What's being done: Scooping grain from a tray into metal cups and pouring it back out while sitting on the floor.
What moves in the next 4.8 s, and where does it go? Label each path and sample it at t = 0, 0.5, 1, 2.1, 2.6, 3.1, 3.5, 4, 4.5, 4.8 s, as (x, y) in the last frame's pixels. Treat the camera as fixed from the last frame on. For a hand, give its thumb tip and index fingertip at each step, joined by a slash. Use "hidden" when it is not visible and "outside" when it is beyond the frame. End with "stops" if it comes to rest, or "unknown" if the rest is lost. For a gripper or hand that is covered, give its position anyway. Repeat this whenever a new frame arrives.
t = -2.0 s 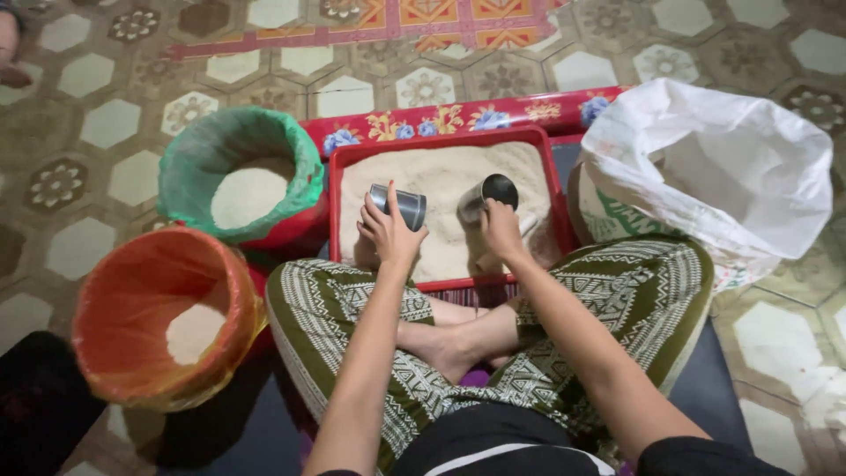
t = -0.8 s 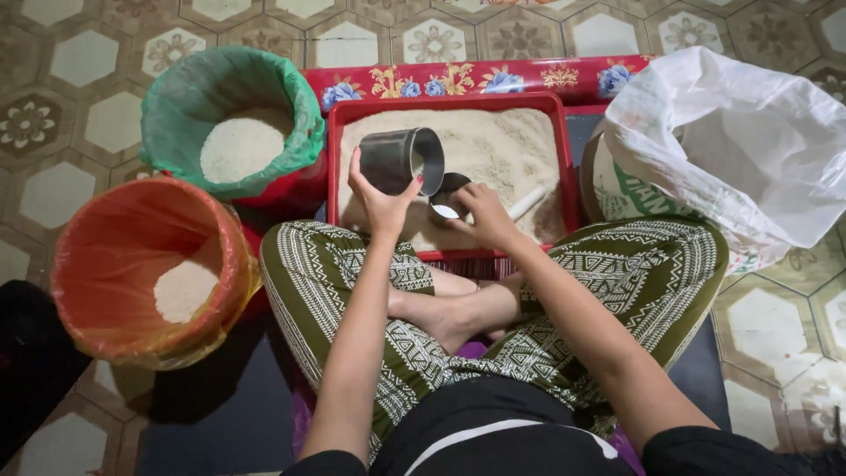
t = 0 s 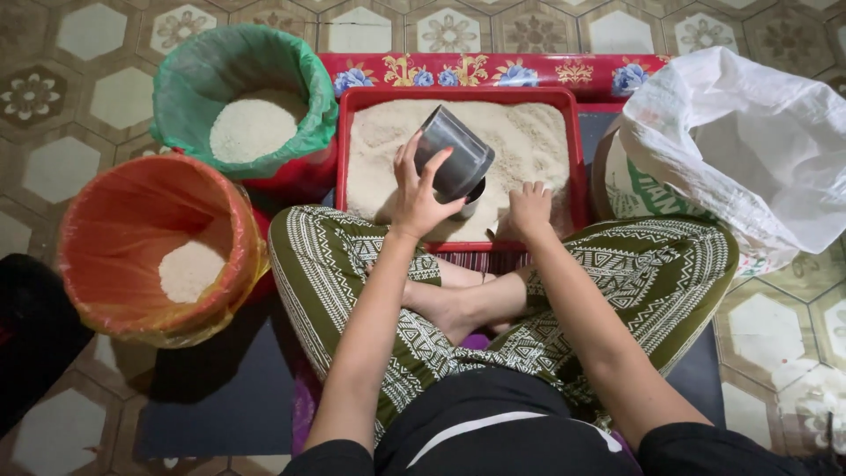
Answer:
wide dark metal cup: (451, 153) (416, 144) (391, 175) (392, 191) stops
narrow steel cup: (468, 198) (468, 198) (468, 198) (468, 198) (460, 203) (423, 193) (217, 232) (140, 266) (140, 264) (207, 203)
short white pipe: (504, 229) (505, 205) (491, 170) (472, 219) (471, 231) (478, 229) stops
left hand: (466, 195)/(449, 148) (446, 178)/(400, 142) (424, 197)/(389, 162) (448, 210)/(444, 198) (445, 225)/(448, 212) (439, 204)/(413, 202) (190, 237)/(188, 226) (104, 284)/(130, 263) (98, 265)/(133, 255) (207, 200)/(199, 203)
right hand: (513, 206)/(515, 201) (510, 202)/(513, 195) (490, 182)/(494, 163) (485, 232)/(476, 213) (479, 239)/(469, 205) (487, 196)/(497, 165) (481, 203)/(488, 172) (473, 214)/(475, 182) (474, 223)/(472, 191) (503, 206)/(498, 173)

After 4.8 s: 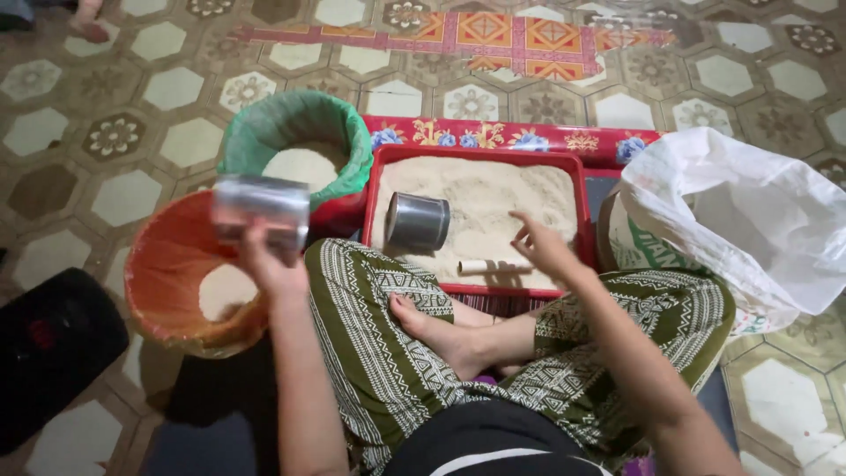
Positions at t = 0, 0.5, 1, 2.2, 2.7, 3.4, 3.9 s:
wide dark metal cup: (418, 221) (418, 221) (433, 203) (437, 205) (450, 206) (429, 187) (460, 181)
narrow steel cup: (262, 212) (500, 218) (486, 229) (502, 209) (508, 210) (481, 222) (484, 224)
left hand: (256, 214)/(247, 218) (498, 246)/(481, 228) (453, 220)/(440, 199) (456, 232)/(433, 189) (467, 223)/(424, 193) (454, 205)/(399, 186) (485, 222)/(456, 189)
right hand: (514, 242)/(510, 212) (509, 244)/(504, 204) (491, 255)/(484, 249) (508, 209)/(507, 213) (522, 204)/(519, 214) (491, 230)/(493, 222) (505, 259)/(508, 255)

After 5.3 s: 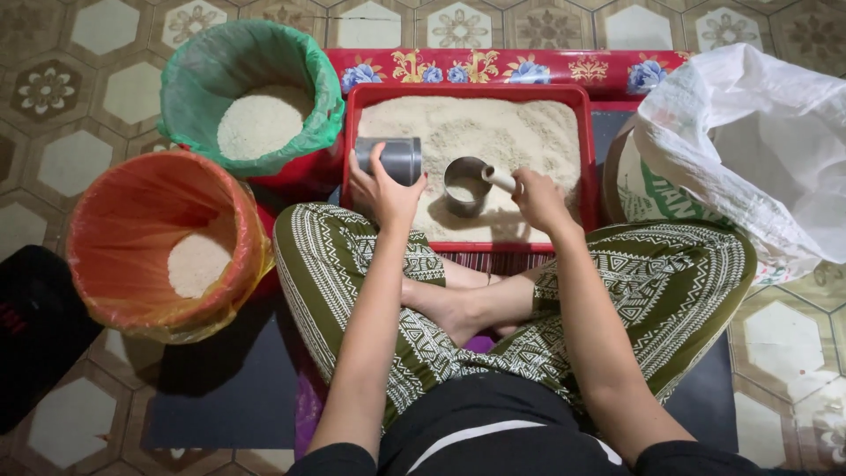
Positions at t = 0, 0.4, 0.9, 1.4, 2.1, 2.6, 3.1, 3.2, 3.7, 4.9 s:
wide dark metal cup: (390, 160) (403, 171) stops
narrow steel cup: (465, 185) (465, 185) (465, 185) (463, 188) (391, 165) (174, 230) (241, 196) (358, 172) (477, 185) (480, 179)
short white pipe: (506, 182) (484, 170) (468, 187) (503, 222) (491, 224) (487, 228) (518, 227) stops
left hand: (427, 175)/(384, 146) (437, 193)/(417, 161) (434, 186)/(440, 178) (463, 206)/(452, 199) (400, 175)/(361, 172) (139, 258)/(148, 233) (209, 208)/(216, 189) (347, 183)/(331, 170) (461, 183)/(453, 154) outside
right hand: (511, 198)/(512, 182) (492, 182)/(492, 163) (486, 203)/(477, 185) (513, 231)/(509, 215) (495, 220)/(499, 215) (495, 223)/(496, 218) (493, 216)/(494, 194) (501, 198)/(503, 163) (479, 211)/(478, 189) (475, 223)/(482, 203)

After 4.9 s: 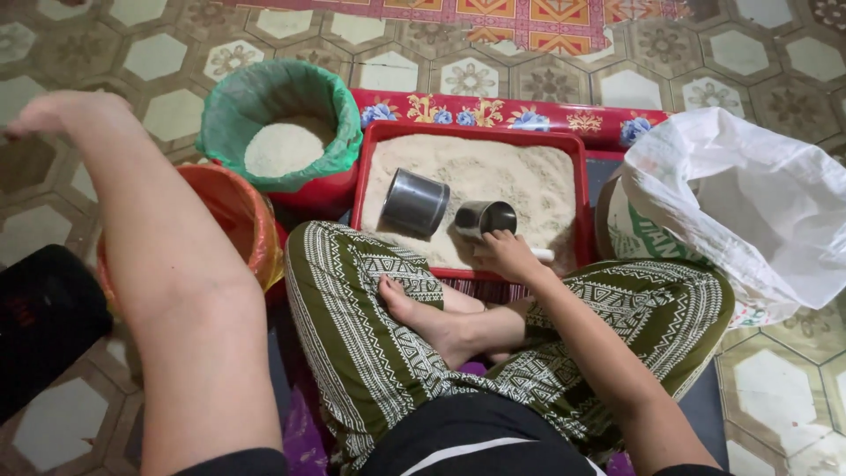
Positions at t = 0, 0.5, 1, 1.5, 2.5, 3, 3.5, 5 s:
left hand: (10, 125)/(37, 108) outside/(8, 26) outside outside (117, 156)/(149, 126) (130, 153)/(153, 117) (133, 151)/(158, 126) (131, 155)/(157, 129)

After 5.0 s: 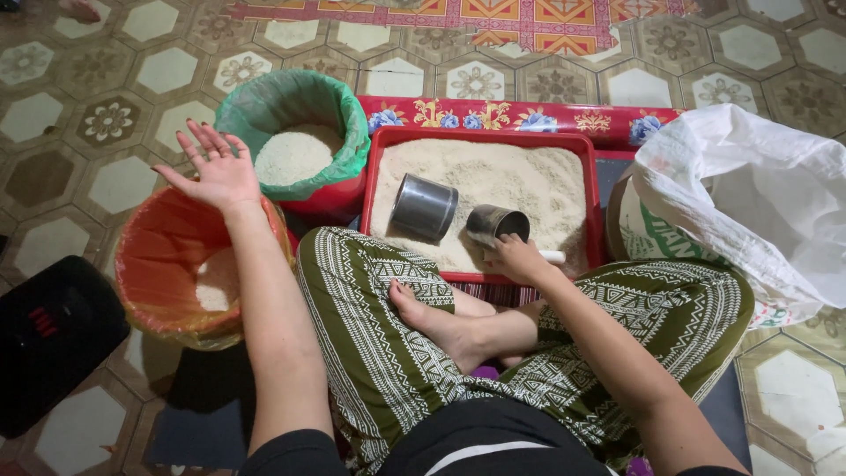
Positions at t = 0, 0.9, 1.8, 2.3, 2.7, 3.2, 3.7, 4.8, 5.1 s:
wide dark metal cup: (424, 208) (429, 202) (437, 200) (430, 200) (418, 184) (448, 183) (440, 181) (429, 205) (429, 209)
narrow steel cup: (497, 226) (498, 215) (514, 218) (504, 208) (481, 217) (477, 222) stops
short white pipe: (545, 257) (545, 257) (545, 257) (545, 257) (545, 257) (545, 257) (510, 255) (488, 205) (479, 236)
left hand: (153, 162)/(177, 136) (453, 231)/(420, 189) (460, 225)/(435, 172) (453, 213)/(399, 176) (437, 190)/(378, 175) (474, 216)/(434, 172) (469, 210)/(422, 173) (458, 227)/(431, 193) (444, 212)/(431, 192)
right hand: (494, 264)/(496, 247) (500, 235)/(505, 235) (514, 211)/(519, 208) (501, 213)/(499, 220) (483, 253)/(471, 227) (506, 241)/(502, 223) (518, 255)/(521, 245) (501, 218)/(496, 200) (493, 248)/(484, 229)

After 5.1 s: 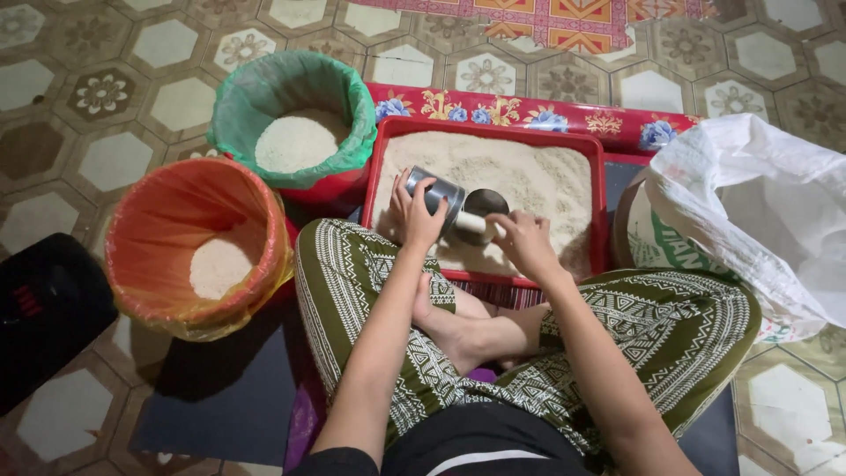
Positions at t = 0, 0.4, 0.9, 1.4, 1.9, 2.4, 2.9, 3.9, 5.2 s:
wide dark metal cup: (434, 197) (426, 198) (426, 198) (426, 198) (426, 198) (426, 198) (426, 198) (426, 198) (435, 176)
narrow steel cup: (482, 216) (482, 216) (465, 188) (233, 217) (186, 252) (192, 241) (201, 234) (478, 227) (556, 173)
short white pipe: (485, 226) (501, 253) (509, 253) (509, 253) (510, 250) (523, 225) (527, 219) stops
left hand: (449, 201)/(436, 180) (484, 242)/(471, 220) (482, 213)/(452, 203) (177, 231)/(193, 213) (177, 265)/(189, 246) (152, 273)/(163, 251) (163, 261)/(173, 227) (472, 224)/(467, 215) (456, 207)/(434, 159)
right hand: (495, 240)/(488, 220) (503, 261)/(500, 244) (497, 261)/(495, 246) (493, 261)/(494, 249) (507, 252)/(497, 245) (503, 242)/(510, 226) (497, 240)/(505, 223) (482, 241)/(482, 236) (552, 167)/(552, 173)

